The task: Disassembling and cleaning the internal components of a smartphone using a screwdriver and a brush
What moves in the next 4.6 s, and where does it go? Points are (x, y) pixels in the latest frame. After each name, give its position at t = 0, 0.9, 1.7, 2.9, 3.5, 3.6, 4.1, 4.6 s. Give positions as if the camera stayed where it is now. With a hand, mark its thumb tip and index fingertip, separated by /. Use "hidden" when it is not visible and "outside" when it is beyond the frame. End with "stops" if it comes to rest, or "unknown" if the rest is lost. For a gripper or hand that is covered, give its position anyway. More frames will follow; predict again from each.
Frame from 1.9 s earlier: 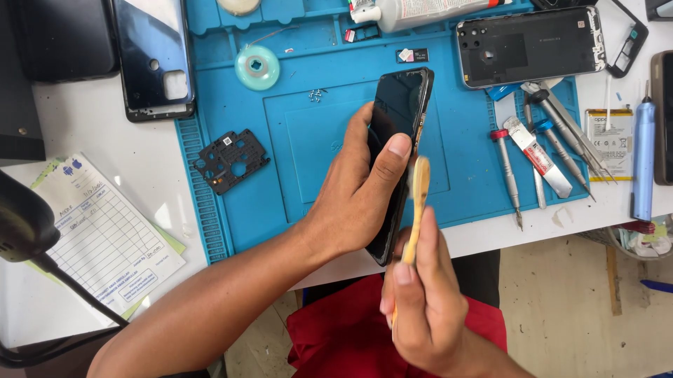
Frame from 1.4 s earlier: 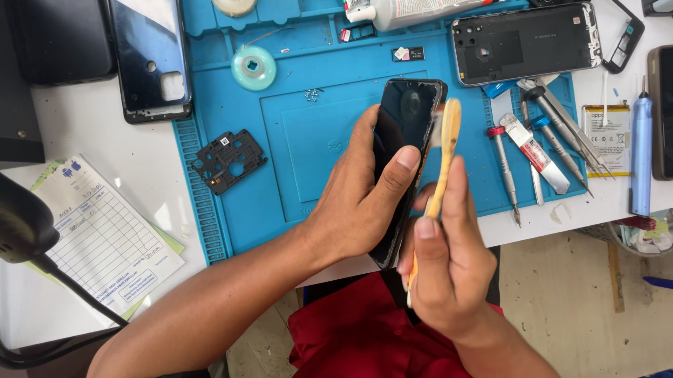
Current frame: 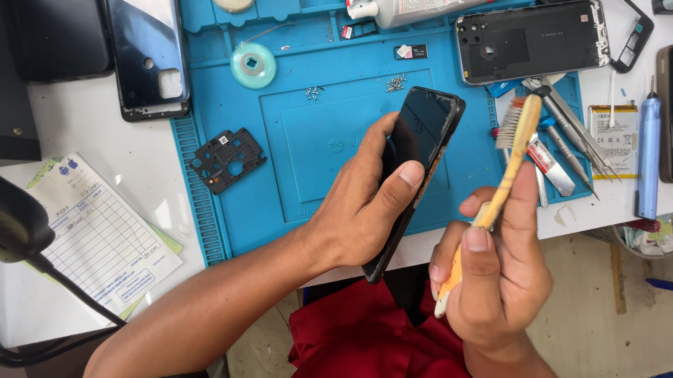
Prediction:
black smartphone with exposed battery: (414, 178) (402, 170) (408, 170) (421, 183) (398, 167) (403, 169) (391, 156) (390, 159)
yellow toothbrush: (494, 205) (407, 257) (481, 200) (476, 246) (409, 241) (426, 213) (427, 256) (405, 235)
left hand: (413, 165)/(407, 118) (396, 153)/(398, 113) (400, 155)/(395, 109) (401, 170)/(417, 125) (385, 148)/(391, 112) (389, 149)/(394, 111) (373, 135)/(379, 106) (379, 134)/(386, 102)
right hand: (479, 232)/(523, 169) (405, 287)/(422, 232) (463, 226)/(506, 169) (445, 282)/(502, 221) (403, 262)/(429, 207) (415, 239)/(446, 185) (416, 286)/(445, 229) (399, 258)/(423, 200)

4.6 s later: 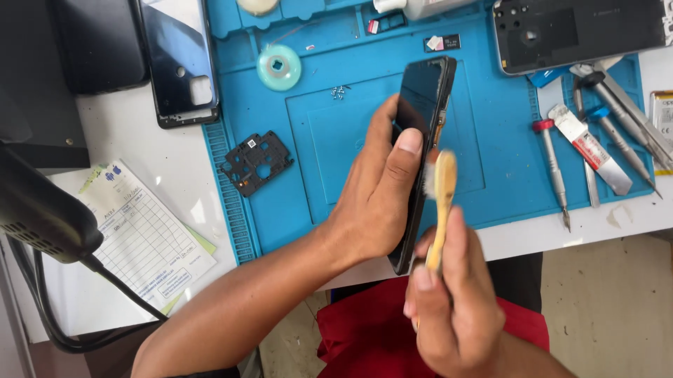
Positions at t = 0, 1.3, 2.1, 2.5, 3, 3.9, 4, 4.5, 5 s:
black smartphone with exposed battery: (421, 160) (448, 184) (461, 185) stops
yellow toothbrush: (437, 239) (500, 247) (551, 184) (547, 176) (542, 178) (536, 177) stops
left hand: (409, 135)/(415, 99) (430, 169)/(451, 118) (444, 173)/(454, 121) (448, 175)/(455, 120) (449, 176)/(450, 121) (448, 175)/(452, 119) (447, 174)/(450, 119) (448, 171)/(446, 117) (451, 174)/(454, 122)
right hand: (431, 263)/(456, 203) (476, 283)/(528, 220) (472, 226)/(504, 205) (468, 214)/(498, 200) (465, 209)/(495, 199) stops

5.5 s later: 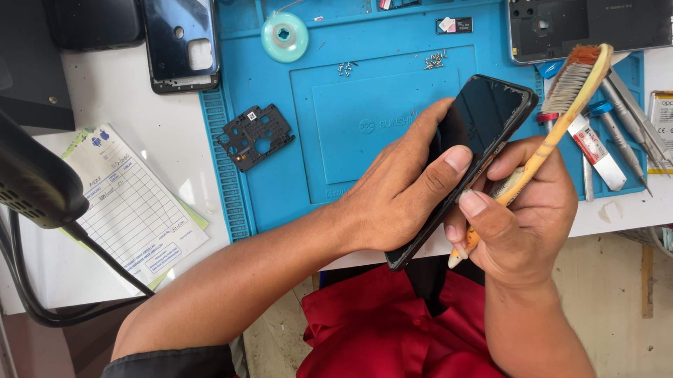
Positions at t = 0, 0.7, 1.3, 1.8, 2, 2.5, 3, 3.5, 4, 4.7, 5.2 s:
black smartphone with exposed battery: (463, 166) (465, 167) (463, 167) (466, 167) (465, 168) (463, 167) (458, 167) (445, 170) (442, 130) stops
yellow toothbrush: (538, 159) (543, 161) (544, 160) (545, 162) (543, 162) (540, 161) (532, 161) (522, 167) (499, 181) (484, 201) (484, 205)
left hand: (462, 152)/(460, 101) (461, 153)/(463, 105) (460, 152)/(457, 103) (461, 152)/(461, 105) (461, 154)/(460, 103) (461, 154)/(460, 101) (458, 152)/(456, 103) (453, 144)/(448, 101) (431, 110)/(437, 84) (454, 129)/(442, 92) (451, 131)/(436, 89)
right hand: (469, 194)/(498, 177) (471, 197)/(499, 179) (469, 195)/(497, 180) (471, 198)/(499, 181) (471, 198)/(499, 181) (470, 197)/(498, 179) (465, 196)/(493, 178) (468, 190)/(488, 175) (453, 230)/(470, 194) (436, 243)/(469, 204) (430, 226)/(485, 204)

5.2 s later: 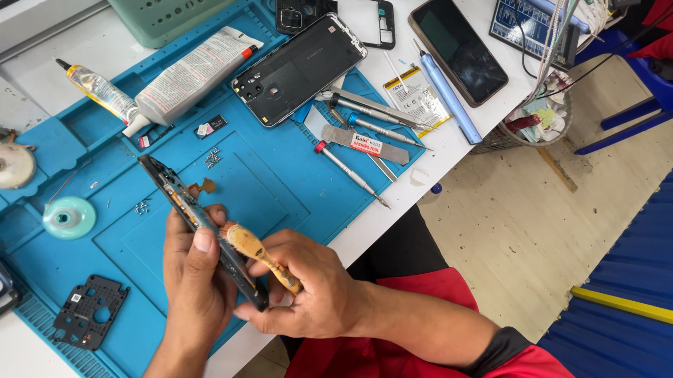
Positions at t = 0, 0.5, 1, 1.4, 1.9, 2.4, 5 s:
black smartphone with exposed battery: (204, 231) (201, 205) (169, 238) (179, 234) (173, 231) (173, 231) (232, 249)
yellow toothbrush: (271, 265) (296, 233) (276, 249) (301, 240) (301, 239) (295, 239) hidden
left hand: (201, 235)/(200, 194) (157, 200)/(199, 195) (93, 254)/(161, 210) (148, 265)/(177, 181) (140, 260)/(163, 182) (179, 263)/(199, 206) (287, 264)/(233, 215)
right hand: (240, 309)/(262, 269) (243, 289)/(266, 253) (220, 309)/(239, 274) (241, 296)/(261, 262) (252, 291)/(268, 253) (263, 272)/(265, 228) (340, 91)/(332, 64)

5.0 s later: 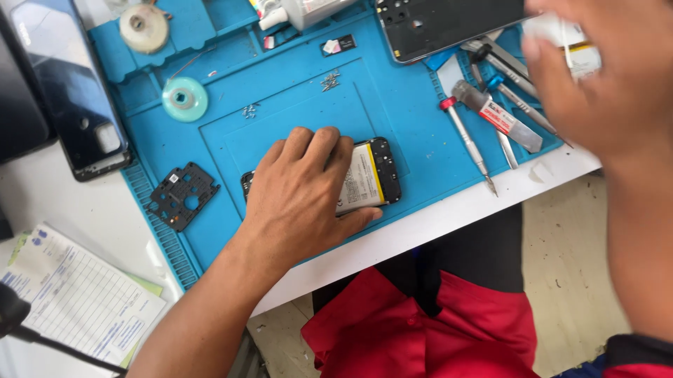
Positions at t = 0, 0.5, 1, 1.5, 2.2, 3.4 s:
left hand: (379, 217)/(345, 147) (387, 212)/(356, 144) (390, 215)/(358, 148) (378, 217)/(356, 145) (376, 213)/(348, 140) (380, 216)/(349, 140)
right hand: (530, 37)/outside (605, 242)/(613, 231) (593, 222)/(586, 221) (619, 260)/(621, 254) (671, 288)/(657, 288) (619, 182)/(615, 184)

